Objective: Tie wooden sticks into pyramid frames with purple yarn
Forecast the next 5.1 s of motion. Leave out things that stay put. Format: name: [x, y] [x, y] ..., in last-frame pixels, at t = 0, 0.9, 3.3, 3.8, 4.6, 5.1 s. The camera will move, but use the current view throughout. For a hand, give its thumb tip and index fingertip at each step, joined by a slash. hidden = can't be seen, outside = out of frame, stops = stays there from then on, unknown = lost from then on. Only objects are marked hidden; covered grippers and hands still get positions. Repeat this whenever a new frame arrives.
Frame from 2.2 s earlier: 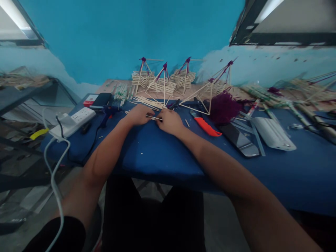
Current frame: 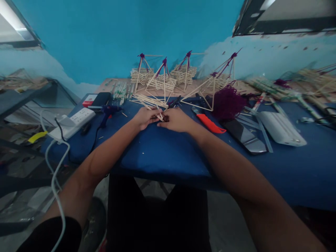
dark blue cutting pliers: [200, 102] [200, 102] [196, 99] [194, 94] [192, 84] [171, 81]
stick pyramid frame tied with purple yarn: [206, 92] [205, 91] [117, 72] [122, 91] [134, 94] [134, 94]
small bunch of wooden sticks: [160, 116] [158, 107] [120, 78] [140, 87] [151, 93] [161, 98]
left hand: [161, 111]/[159, 111] [168, 111]/[169, 114] [124, 82]/[125, 93] [137, 96]/[139, 101] [151, 97]/[148, 103] [164, 105]/[158, 114]
right hand: [160, 125]/[165, 125] [209, 96]/[210, 97] [201, 109]/[208, 105] unknown

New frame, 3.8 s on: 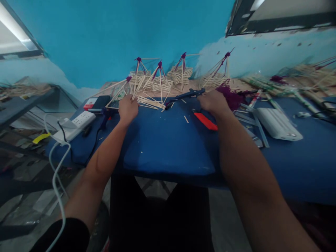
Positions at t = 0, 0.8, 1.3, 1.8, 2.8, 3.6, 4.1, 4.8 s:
dark blue cutting pliers: [191, 94] [188, 85] [166, 82] [171, 85] [188, 77] [190, 77] [192, 76] [197, 83]
stick pyramid frame tied with purple yarn: [120, 94] [130, 96] stops
small bunch of wooden sticks: [138, 89] [148, 94] [158, 99] [160, 103] [164, 107] [163, 109] [162, 111] [148, 105]
left hand: [135, 97]/[137, 103] [149, 98]/[146, 104] [161, 105]/[155, 114] [164, 107]/[161, 113] [169, 107]/[166, 118] [169, 110]/[164, 122] [166, 106]/[164, 113] [147, 94]/[150, 98]

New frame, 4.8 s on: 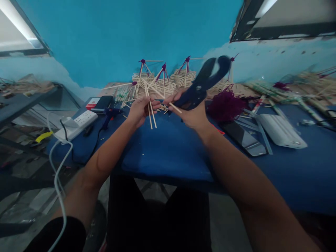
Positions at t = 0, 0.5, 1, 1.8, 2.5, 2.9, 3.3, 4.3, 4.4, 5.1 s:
dark blue cutting pliers: [202, 87] [171, 103] [198, 81] [200, 78] [215, 79] [218, 85] [217, 85] [177, 90] [175, 91] [181, 89]
small bunch of wooden sticks: [151, 106] [152, 105] [162, 107] [169, 108] [177, 101] [175, 99] [176, 99] [163, 83] [163, 83] [159, 73]
left hand: [150, 95]/[153, 100] [154, 98]/[154, 100] [166, 106]/[167, 105] [168, 118]/[170, 120] [171, 114]/[171, 113] [155, 97]/[167, 104] [166, 104]/[167, 108] [152, 95]/[154, 98] [153, 94]/[154, 99] [147, 88]/[148, 94]
right hand: [166, 107]/[175, 100] [158, 123]/[160, 116] [165, 103]/[175, 96] [168, 100]/[180, 95] [179, 90]/[191, 89] [182, 89]/[194, 92] [180, 90]/[191, 93] [170, 109]/[168, 99] [169, 110]/[167, 99] [164, 106]/[168, 100]

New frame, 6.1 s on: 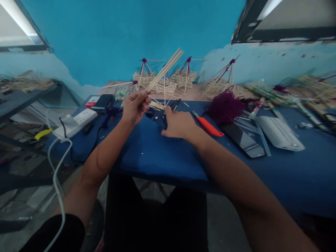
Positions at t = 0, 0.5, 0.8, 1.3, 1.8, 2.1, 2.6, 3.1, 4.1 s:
dark blue cutting pliers: [159, 118] [168, 108] [181, 100] [167, 106] [170, 102] [171, 100] [172, 100] [170, 101] [169, 103]
small bunch of wooden sticks: [163, 73] [154, 69] [154, 70] [157, 75] [166, 81] [170, 88] [172, 92] [171, 92] [169, 96]
left hand: [149, 87]/[148, 94] [143, 81]/[144, 90] [142, 83]/[144, 91] [146, 88]/[146, 93] [155, 92]/[152, 99] [159, 96]/[155, 103] [160, 99]/[157, 105] [157, 100]/[155, 106] [159, 102]/[154, 109]
right hand: [163, 130]/[166, 115] [168, 118]/[165, 111] [166, 107]/[170, 102] [160, 116]/[159, 113] [165, 112]/[168, 115] [165, 111]/[168, 112] [165, 109]/[169, 112] [164, 111]/[171, 115] [166, 111]/[170, 117]

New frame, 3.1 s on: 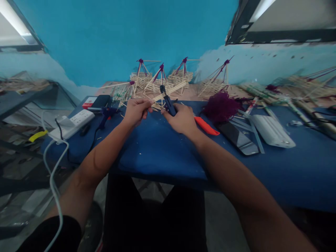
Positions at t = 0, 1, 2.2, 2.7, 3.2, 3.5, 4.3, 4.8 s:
dark blue cutting pliers: [167, 102] [167, 104] [186, 93] [183, 104] [190, 108] [196, 112] stops
small bunch of wooden sticks: [168, 92] [166, 96] [155, 100] [150, 93] [154, 97] [165, 103] [160, 114] [168, 123]
left hand: [154, 101]/[153, 106] [157, 102]/[152, 109] [156, 100]/[152, 106] [150, 94]/[146, 103] [152, 98]/[150, 105] [164, 106]/[162, 110] [165, 119]/[162, 117] [157, 121]/[157, 118]
right hand: [161, 111]/[168, 115] [164, 111]/[168, 117] [175, 100]/[178, 107] [190, 108]/[181, 99] unknown

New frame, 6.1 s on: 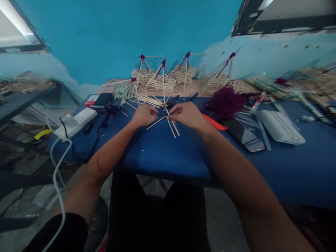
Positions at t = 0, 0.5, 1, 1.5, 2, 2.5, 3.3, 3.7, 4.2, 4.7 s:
small bunch of wooden sticks: [167, 125] [158, 130] [163, 128] [160, 128] [161, 130] [163, 126] [163, 129] [163, 129] [165, 130] [162, 128]
left hand: [155, 118]/[157, 116] [156, 110]/[155, 112] [152, 127]/[155, 124] [147, 131]/[150, 127] [147, 131]/[151, 128] [149, 130]/[153, 120] [147, 133]/[153, 135] [148, 133]/[152, 136] [148, 133]/[152, 135] [147, 131]/[151, 124]
right hand: [166, 120]/[167, 118] [155, 133]/[155, 133] [172, 124]/[172, 127] [166, 137]/[171, 137] [174, 144]/[175, 144] [179, 133]/[177, 131] [174, 129]/[174, 129] [179, 131]/[181, 132] [178, 123]/[171, 125] [176, 125]/[166, 127]

